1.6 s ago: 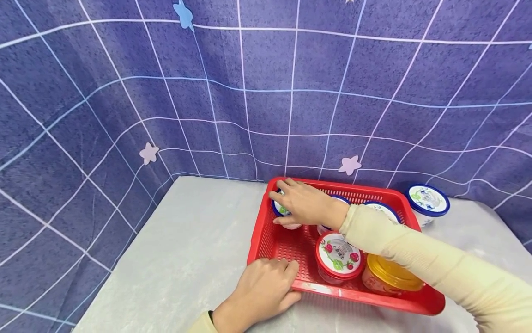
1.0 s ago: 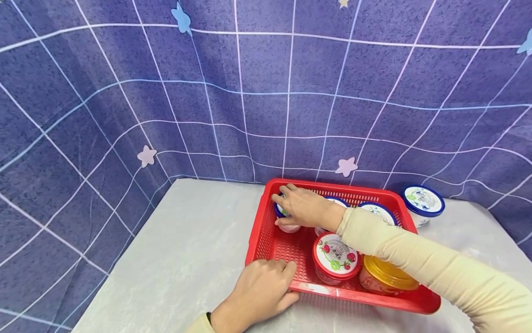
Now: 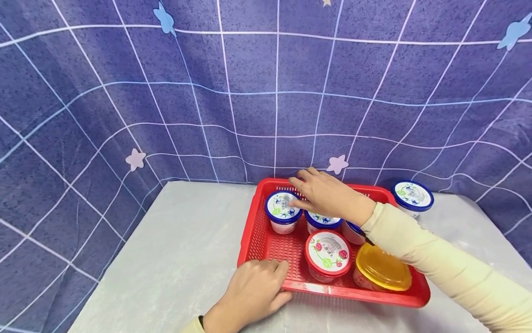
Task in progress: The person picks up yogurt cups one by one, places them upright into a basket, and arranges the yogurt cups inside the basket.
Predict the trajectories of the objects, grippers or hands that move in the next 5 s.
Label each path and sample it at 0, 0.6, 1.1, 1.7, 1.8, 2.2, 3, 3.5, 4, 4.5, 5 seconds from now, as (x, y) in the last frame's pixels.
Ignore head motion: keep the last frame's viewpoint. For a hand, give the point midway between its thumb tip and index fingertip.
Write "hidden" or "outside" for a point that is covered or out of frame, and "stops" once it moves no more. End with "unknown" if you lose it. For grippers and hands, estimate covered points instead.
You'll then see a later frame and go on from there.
blue-lidded yogurt cup: (411, 199) (411, 199) (411, 199) (411, 199) (411, 199) (411, 199) (411, 199) (411, 198) (412, 197) (416, 195) (417, 189)
right hand: (284, 194) (309, 189) (333, 185) (359, 181) (363, 179) (379, 176) (387, 183) (387, 184) (387, 186) (391, 181) (394, 175)

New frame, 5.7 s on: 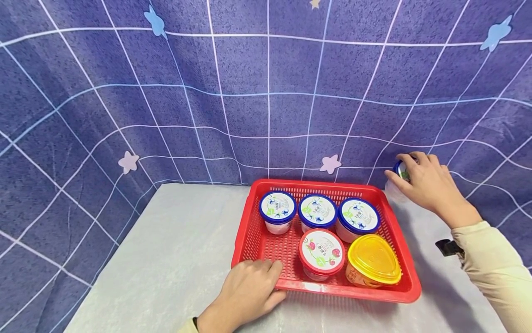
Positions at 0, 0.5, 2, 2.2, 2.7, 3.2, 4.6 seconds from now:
blue-lidded yogurt cup: (405, 180) (402, 177) (373, 179) (367, 180) (349, 187) (322, 199) (261, 245)
right hand: (388, 166) (384, 165) (350, 172) (345, 174) (325, 179) (300, 195) (241, 242)

